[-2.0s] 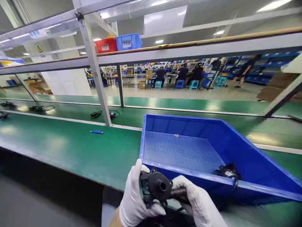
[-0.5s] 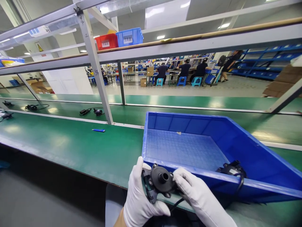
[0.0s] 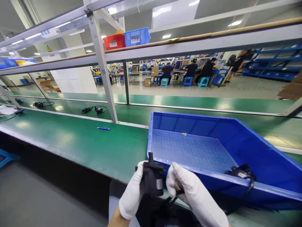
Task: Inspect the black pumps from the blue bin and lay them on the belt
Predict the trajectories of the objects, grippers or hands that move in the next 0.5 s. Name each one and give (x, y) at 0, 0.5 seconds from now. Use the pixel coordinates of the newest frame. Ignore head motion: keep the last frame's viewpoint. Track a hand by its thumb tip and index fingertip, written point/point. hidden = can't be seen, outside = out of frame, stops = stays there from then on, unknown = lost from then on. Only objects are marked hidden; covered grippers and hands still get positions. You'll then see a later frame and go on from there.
black pump with cord: (153, 177) (145, 177)
left hand: (144, 168)/(156, 166) (120, 174)/(133, 156)
right hand: (169, 161)/(172, 187) (142, 183)/(141, 186)

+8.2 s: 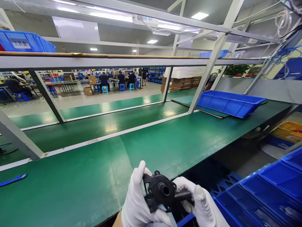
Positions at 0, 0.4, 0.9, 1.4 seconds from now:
black pump with cord: (161, 190) (158, 187) (171, 194) (153, 176)
left hand: outside/(139, 163) outside/(138, 161) (123, 201)/(134, 161) (134, 179)/(137, 161)
right hand: (194, 186)/(173, 203) (191, 184)/(171, 199) (187, 177)/(178, 186) (163, 157)/(178, 180)

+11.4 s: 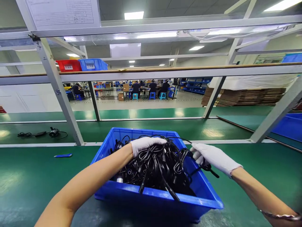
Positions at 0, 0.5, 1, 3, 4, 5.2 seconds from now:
bundle of black power cords: (163, 163) (185, 171) (178, 172) (177, 163) (181, 152) (194, 140)
black pump with cord: hidden hidden hidden (136, 131) (154, 129) (150, 122)
right hand: (192, 144)/(195, 148) (176, 173)/(176, 177) (169, 161)/(174, 166) (162, 141)/(166, 140) (191, 156)/(191, 148) (214, 124)/(205, 127)

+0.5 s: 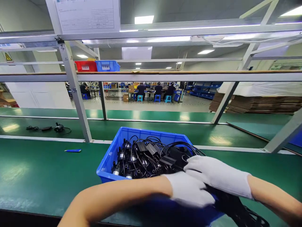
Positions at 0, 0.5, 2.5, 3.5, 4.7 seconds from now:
bundle of black power cords: (198, 173) (189, 174) (188, 165) (192, 155) (209, 143)
black pump with cord: hidden hidden (147, 131) (164, 130) (162, 123)
right hand: (188, 175)/(188, 179) (180, 162)/(184, 168) (172, 143)/(176, 142) (203, 159)/(201, 151) (230, 128)/(219, 131)

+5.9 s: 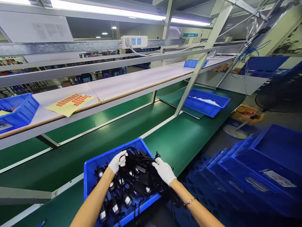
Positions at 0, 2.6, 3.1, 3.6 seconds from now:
bundle of black power cords: (158, 177) (155, 204) (149, 192) (149, 192)
right hand: (154, 161)/(154, 163) (162, 193)/(157, 191) (94, 176)/(97, 172) (75, 177)/(79, 173)

